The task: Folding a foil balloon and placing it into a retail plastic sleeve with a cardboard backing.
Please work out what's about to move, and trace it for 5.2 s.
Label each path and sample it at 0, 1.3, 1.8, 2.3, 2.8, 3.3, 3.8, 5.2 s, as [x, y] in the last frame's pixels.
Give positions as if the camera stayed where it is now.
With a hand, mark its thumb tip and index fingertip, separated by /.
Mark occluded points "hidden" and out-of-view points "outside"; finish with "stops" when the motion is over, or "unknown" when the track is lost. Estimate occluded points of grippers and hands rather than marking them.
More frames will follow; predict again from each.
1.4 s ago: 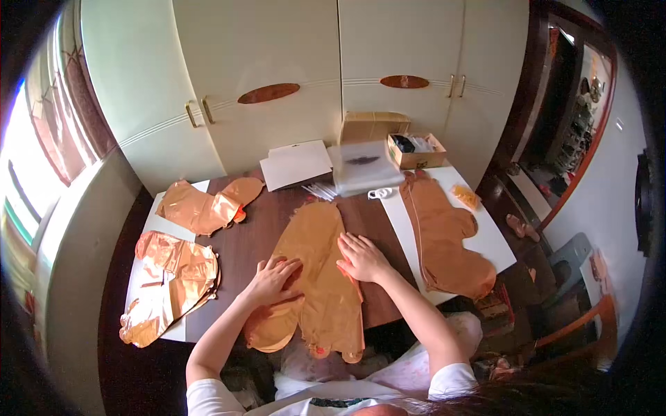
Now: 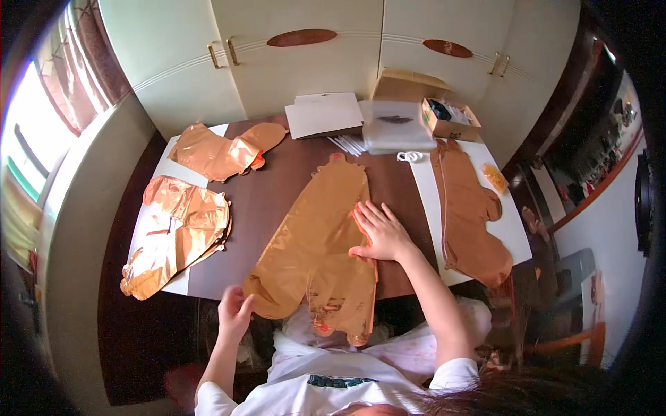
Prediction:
copper foil balloon: [325, 250] [333, 248] [334, 246] [337, 249] [338, 247] [331, 246] [338, 246] [345, 246]
left hand: [254, 298]/[251, 291] [307, 284]/[311, 249] [307, 277]/[313, 248] [362, 226]/[370, 210] [367, 212]/[369, 180] [252, 305]/[234, 315] [310, 316]/[312, 305] [324, 245]/[324, 206]
right hand: [350, 252]/[357, 207] [350, 265]/[358, 229] [349, 271]/[356, 235] [350, 271]/[356, 237] [348, 271]/[356, 237] [352, 273]/[359, 237] [351, 273]/[358, 235] [359, 270]/[349, 267]

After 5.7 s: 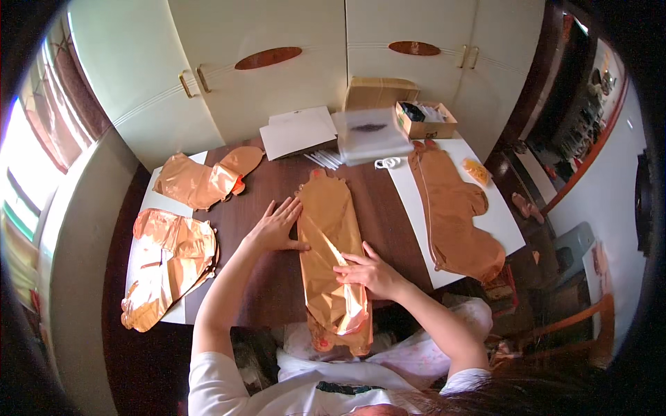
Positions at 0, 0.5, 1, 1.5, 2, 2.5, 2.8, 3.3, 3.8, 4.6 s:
left hand: [308, 250]/[298, 202] [311, 274]/[310, 225] [311, 299]/[312, 248] [312, 306]/[315, 253] [312, 304]/[310, 246] [327, 286]/[318, 238] [325, 276]/[312, 228] [314, 260]/[299, 208] unknown
right hand: [348, 283]/[341, 281] [351, 282]/[342, 280] [349, 283]/[336, 277] [351, 288]/[341, 281] [351, 290]/[341, 282] [350, 288]/[342, 283] [349, 288]/[341, 283] [349, 286]/[340, 282] [362, 265]/[344, 256] [321, 313]/[304, 298]

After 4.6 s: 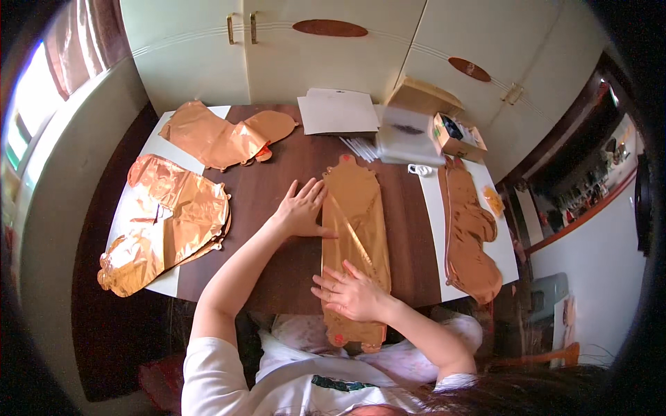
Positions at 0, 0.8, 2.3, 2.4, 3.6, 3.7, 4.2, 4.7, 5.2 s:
copper foil balloon: [355, 250] [352, 251] [350, 246] [349, 246] [349, 247] [349, 246] [343, 239] [345, 243] [351, 245]
left hand: [335, 239]/[323, 185] [328, 234]/[318, 192] [336, 236]/[327, 195] [335, 236]/[327, 195] [335, 236]/[326, 196] [335, 235]/[327, 195] [323, 224]/[315, 184] [321, 220]/[312, 182] [315, 127]/[311, 138]
right hand: [328, 306]/[313, 288] [338, 250]/[331, 235] [353, 186]/[356, 171] [353, 185]/[356, 169] [345, 175]/[341, 164] [347, 172]/[343, 162] [357, 244]/[351, 218] [358, 266]/[354, 237] [366, 259]/[365, 230]

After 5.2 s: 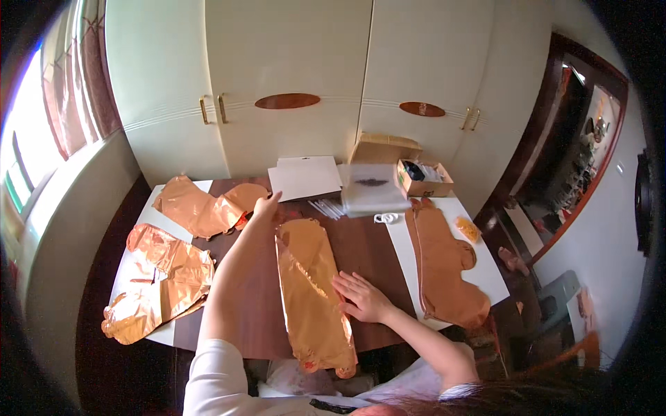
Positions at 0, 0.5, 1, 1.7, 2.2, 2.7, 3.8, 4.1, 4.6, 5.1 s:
copper foil balloon: [313, 293] [318, 308] [318, 308] [318, 330] [320, 333] [314, 342] [316, 345] [311, 326] [302, 295] [306, 299]
white cardboard backing card: [305, 180] [311, 219] [301, 272] [307, 282] [310, 283] [305, 295] [305, 297] [303, 294] [304, 300] [309, 307]
left hand: [286, 193]/[284, 203] [270, 235]/[271, 243] [257, 294]/[255, 299] [287, 329]/[294, 309] [290, 336]/[295, 311] [286, 371]/[291, 322] [286, 356]/[292, 327] [287, 333]/[283, 327] [285, 328]/[280, 322] [284, 334]/[279, 329]
right hand: [342, 307]/[338, 281] [352, 288]/[359, 260] [341, 298]/[334, 284] [348, 317]/[337, 303] [352, 361]/[338, 323] [351, 360]/[340, 325] [346, 345]/[340, 321] [340, 328]/[346, 317] [335, 320]/[349, 312] [335, 331]/[350, 320]

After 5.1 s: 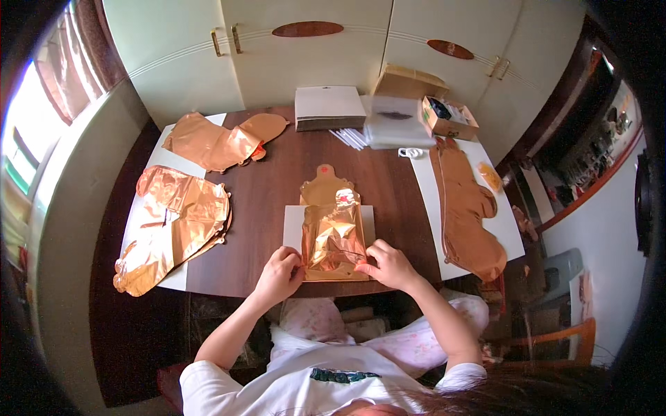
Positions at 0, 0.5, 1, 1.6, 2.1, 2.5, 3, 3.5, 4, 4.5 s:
left hand: [302, 271]/[297, 266] [305, 267]/[297, 263] [303, 264]/[298, 260] [302, 264]/[293, 259] [343, 313]/[337, 275] [341, 317]/[346, 272] [341, 317]/[346, 272] unknown
right hand: [355, 268]/[370, 258] [354, 264]/[367, 250] [354, 263]/[365, 247] [354, 266]/[365, 249] [355, 266]/[366, 249] [358, 266]/[368, 246] [341, 259]/[341, 237] [351, 231]/[369, 199] [357, 223]/[363, 203] [355, 226]/[362, 208]

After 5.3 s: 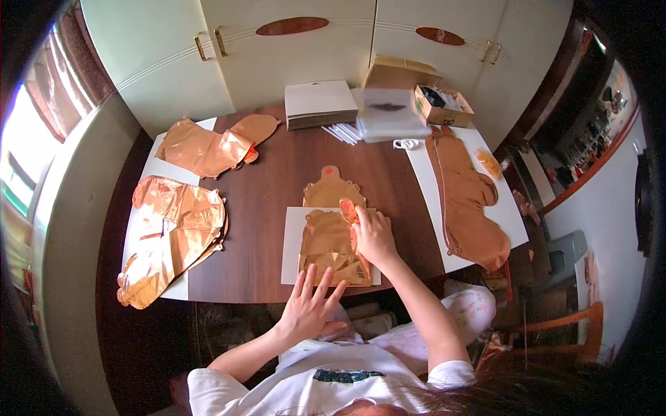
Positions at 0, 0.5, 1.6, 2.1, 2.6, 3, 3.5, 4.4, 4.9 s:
copper foil balloon: [333, 233] [334, 231] [330, 241] [328, 246] [327, 245] [328, 246] [328, 243] [327, 238] [328, 237]
white cardboard backing card: [331, 245] [331, 245] [327, 256] [326, 260] [325, 259] [326, 260] [326, 254] stops
left hand: [344, 325]/[343, 282] [346, 322]/[350, 276] [313, 299]/[300, 260] [311, 297]/[298, 260] [307, 287]/[299, 252] [304, 278]/[299, 249] [339, 319]/[344, 277] stops
right hand: [354, 225]/[357, 207] [353, 225]/[358, 206] [353, 297]/[370, 250] [356, 294]/[369, 254] [364, 283]/[354, 264] [365, 282]/[356, 262] [364, 281]/[356, 260] [345, 246]/[351, 221] [355, 222]/[359, 197]

